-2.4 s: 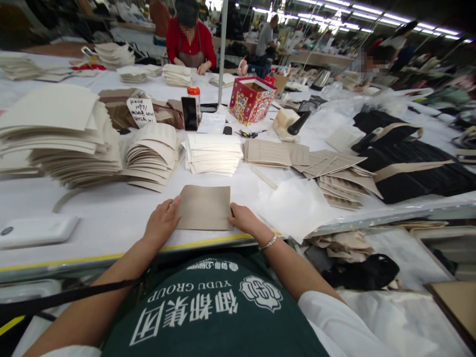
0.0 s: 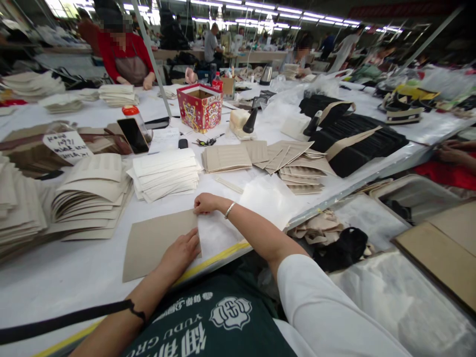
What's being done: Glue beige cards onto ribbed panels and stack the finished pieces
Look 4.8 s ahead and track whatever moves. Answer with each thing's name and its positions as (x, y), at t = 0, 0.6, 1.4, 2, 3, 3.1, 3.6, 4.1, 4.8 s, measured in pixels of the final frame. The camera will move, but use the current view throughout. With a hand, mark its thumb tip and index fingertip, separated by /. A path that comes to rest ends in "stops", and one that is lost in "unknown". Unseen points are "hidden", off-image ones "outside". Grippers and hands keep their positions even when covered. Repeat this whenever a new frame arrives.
beige card glued on ribbed panel: (160, 243) (161, 243) (161, 246) (157, 243) (148, 242) (147, 241) (147, 246) (150, 245) (154, 249)
left hand: (197, 248)/(200, 246) (191, 246)/(193, 240) (147, 294)/(151, 276) (166, 283)/(168, 269) (156, 261)/(153, 251) (160, 260)/(159, 247) (156, 253)/(153, 243) (153, 242)/(152, 236) (143, 239)/(141, 229)
right hand: (197, 214)/(197, 215) (194, 210)/(198, 207) (201, 267)/(189, 263) (186, 272)/(175, 267) (170, 252)/(166, 246) (168, 254)/(160, 247) (164, 250)/(161, 242) (162, 240)/(163, 233) (167, 228)/(170, 223)

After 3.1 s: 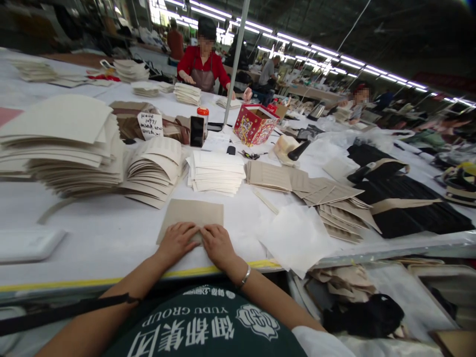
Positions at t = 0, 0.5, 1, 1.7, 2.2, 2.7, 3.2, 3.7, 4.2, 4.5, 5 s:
beige card glued on ribbed panel: (190, 221) (189, 225) (191, 226) (192, 230) (193, 229) (194, 233) (199, 231) (199, 233) (198, 231) (198, 237) (195, 239)
cream creasing stick: (266, 201) (266, 201) (266, 201) (266, 201) (266, 201) (261, 195) (227, 219) (240, 208) (224, 217) (233, 231) (202, 217)
left hand: (196, 242)/(198, 230) (195, 235)/(194, 225) (195, 224)/(194, 218) (187, 217)/(185, 208) (185, 221)/(182, 208) (186, 229)/(186, 212) (190, 229)/(186, 212) (193, 228)/(186, 214) (186, 226)/(186, 214) (190, 233)/(193, 218) (199, 252)/(204, 237)
right hand: (205, 239)/(200, 231) (202, 235)/(201, 227) (202, 225)/(203, 219) (207, 217)/(210, 213) (209, 239)/(215, 221) (269, 203)/(267, 199) (229, 226)/(232, 215) (240, 215)/(241, 212) (228, 235)/(227, 224) (238, 245)/(236, 232) (207, 219)/(211, 219)

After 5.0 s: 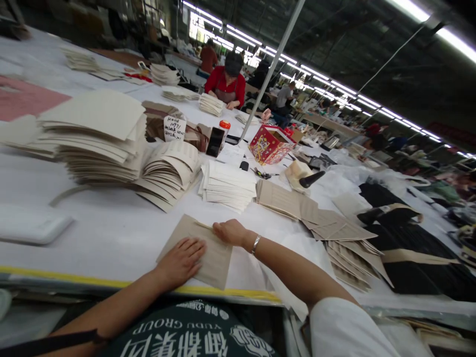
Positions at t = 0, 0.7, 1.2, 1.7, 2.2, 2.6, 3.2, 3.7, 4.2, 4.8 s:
cream creasing stick: (207, 227) (195, 201) (191, 227) (181, 236) (214, 211) (216, 211) (243, 238) (236, 226) (226, 222) (226, 232)
left hand: (200, 265)/(207, 250) (212, 281)/(221, 265) (212, 281)/(219, 266) (213, 280)/(220, 265) (207, 275)/(218, 262) (205, 271)/(211, 265) (206, 268)/(208, 238) (206, 267)/(208, 237) (206, 270)/(209, 237) (206, 272)/(208, 236)
right hand: (213, 232)/(216, 232) (194, 209)/(196, 208) (187, 237)/(189, 242) (176, 236)/(178, 241) (208, 218)/(209, 223) (211, 220)/(211, 223) (234, 241)/(228, 242) (227, 229)/(223, 233) (219, 224)/(214, 227) (219, 235)/(216, 239)

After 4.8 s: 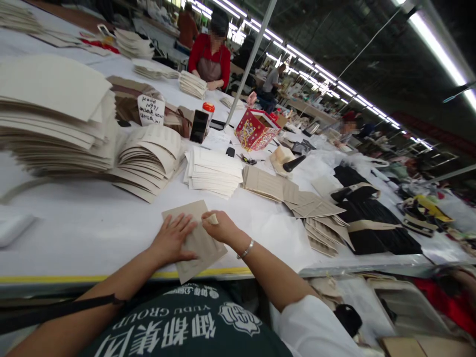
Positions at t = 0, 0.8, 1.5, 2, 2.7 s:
cream creasing stick: (212, 219) (212, 231) (196, 212) (202, 216) (211, 238)
left hand: (194, 258)/(195, 225) (191, 260)/(189, 220) (186, 261)/(184, 219) stops
right hand: (205, 222)/(203, 227) (204, 233)/(200, 239) (190, 216)/(189, 222) (196, 222)/(192, 227) (197, 245)/(192, 252)

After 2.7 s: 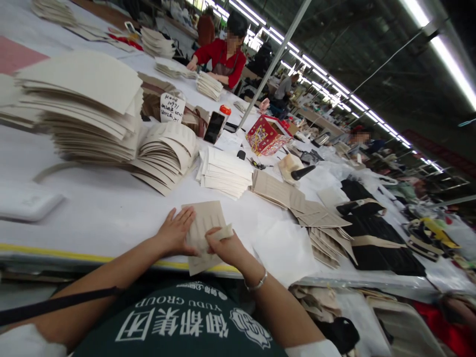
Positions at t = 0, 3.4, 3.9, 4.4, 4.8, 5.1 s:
beige card glued on ribbed panel: (205, 236) (213, 222) (211, 222) (214, 225) (280, 181) (272, 187)
cream creasing stick: (222, 233) (217, 209) (267, 222) (258, 219) (319, 182) (299, 186)
left hand: (194, 253)/(195, 214) (196, 225)/(199, 213) (192, 227)/(191, 212) unknown
right hand: (209, 238)/(204, 245) (206, 215)/(204, 220) (252, 229)/(249, 230) (242, 232)/(240, 224) (300, 185)/(297, 185) (293, 190)/(294, 192)

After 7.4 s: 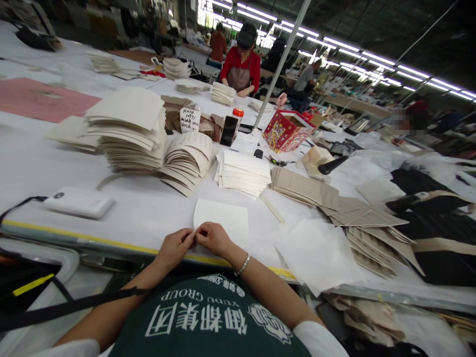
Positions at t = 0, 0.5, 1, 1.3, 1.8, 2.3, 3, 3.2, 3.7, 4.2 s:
beige card with white backing: (222, 221) (223, 221) (224, 223) (229, 218) (237, 217) (267, 205) (241, 223) (251, 214) (267, 211) (246, 224)
cream ribbed panel: (193, 145) (193, 145) (193, 145) (193, 145) (190, 142) (201, 191) (220, 236) (219, 235) (218, 236) (208, 227)
left hand: (195, 235)/(197, 237) (199, 234)/(201, 231) (198, 233)/(197, 226) (200, 205)/(202, 202) (199, 151)/(201, 150) (193, 209)/(204, 210) (214, 235)/(218, 217) (218, 240)/(219, 220) (216, 242)/(233, 234) (229, 228)/(227, 233)
right hand: (198, 236)/(194, 238) (199, 233)/(195, 235) (200, 233)/(199, 230) (224, 223)/(218, 219) (247, 214)/(239, 215) (276, 208)/(269, 205) (242, 221)/(237, 220) (259, 215)/(252, 214) (274, 217)/(269, 210) (230, 232)/(226, 220)

